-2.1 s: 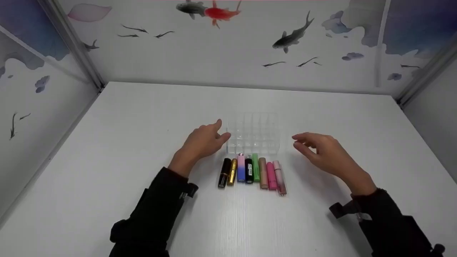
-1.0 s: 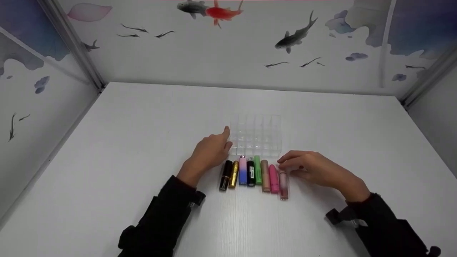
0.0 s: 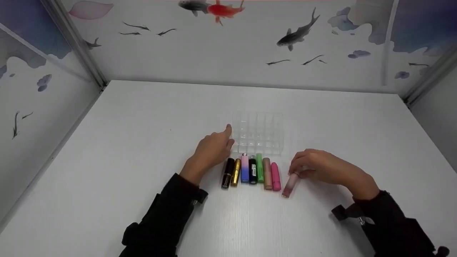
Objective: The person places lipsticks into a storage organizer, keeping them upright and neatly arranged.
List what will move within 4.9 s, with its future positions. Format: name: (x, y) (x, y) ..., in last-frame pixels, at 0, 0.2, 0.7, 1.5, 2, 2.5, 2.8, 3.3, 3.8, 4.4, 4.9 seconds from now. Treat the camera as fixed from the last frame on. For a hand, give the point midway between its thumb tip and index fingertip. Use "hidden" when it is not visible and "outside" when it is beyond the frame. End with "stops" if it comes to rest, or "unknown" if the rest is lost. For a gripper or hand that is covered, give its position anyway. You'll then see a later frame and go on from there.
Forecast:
pale pink gradient lip gloss: (291, 183) (294, 179) (283, 142) (264, 129) (257, 122) (262, 128) (264, 132) (266, 136) (268, 137) (271, 130) (286, 111)
left hand: (235, 134) (235, 134) (248, 125) (254, 138) (248, 131) (259, 146) (263, 153) (267, 161) (269, 160) (263, 150) (241, 135)
right hand: (299, 177) (302, 172) (294, 143) (276, 130) (272, 118) (272, 117) (270, 120) (267, 124) (269, 125) (275, 117) (292, 101)

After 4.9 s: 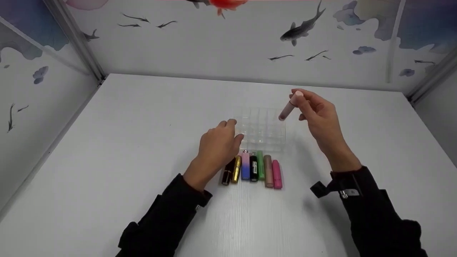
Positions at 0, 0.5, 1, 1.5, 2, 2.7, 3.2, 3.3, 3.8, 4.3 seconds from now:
pale pink gradient lip gloss: (289, 107) (284, 113) (282, 118) stops
left hand: (242, 132) (234, 141) (234, 143) (233, 145) (234, 144) (234, 144) (233, 144) (233, 144) (233, 144) (234, 152)
right hand: (296, 97) (287, 105) (283, 111) (283, 111) (290, 106) (287, 148) stops

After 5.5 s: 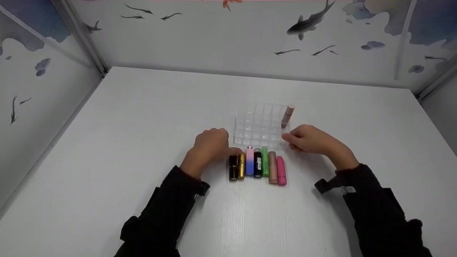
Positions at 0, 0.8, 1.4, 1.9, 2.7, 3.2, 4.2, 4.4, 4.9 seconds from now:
black lipstick with gold band: (233, 166) (226, 168) (226, 160) (242, 133) (257, 121) (262, 121) (257, 126) (256, 127) (254, 130)
left hand: (237, 153) (231, 152) (232, 149) (242, 121) (249, 111) (254, 112) (258, 116) stops
right hand: (291, 145) (291, 145) (291, 146) (290, 146) (272, 135) (273, 138) (268, 149) (266, 151) (263, 155)

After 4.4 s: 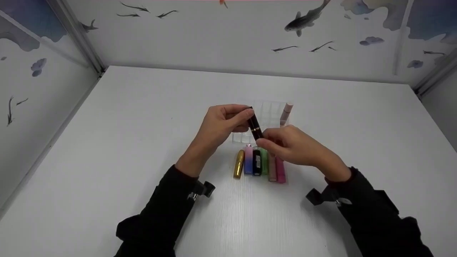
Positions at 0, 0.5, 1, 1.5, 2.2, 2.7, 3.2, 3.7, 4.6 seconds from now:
black lipstick with gold band: (255, 125) (253, 128) (252, 129) (251, 128) (250, 127) (244, 120) (243, 100) (241, 106) (240, 111)
left hand: (256, 114) (258, 114) (258, 114) (258, 114) (256, 114) (249, 107) (249, 93) (247, 99) (246, 105)
right hand: (265, 148) (262, 152) (261, 154) (267, 151) (285, 144) stops

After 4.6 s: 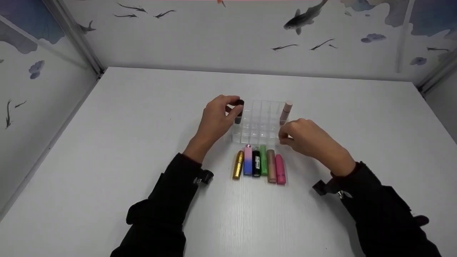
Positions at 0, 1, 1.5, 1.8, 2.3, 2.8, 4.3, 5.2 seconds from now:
hot pink lipstick: (280, 169) (280, 169) (280, 169) (280, 169) (280, 169) (281, 171) (284, 167) (270, 139)
left hand: (244, 105) (238, 126) (237, 136) stops
right hand: (284, 143) (284, 143) (285, 143) (285, 143) (286, 148) (284, 163) (290, 162) (282, 143)

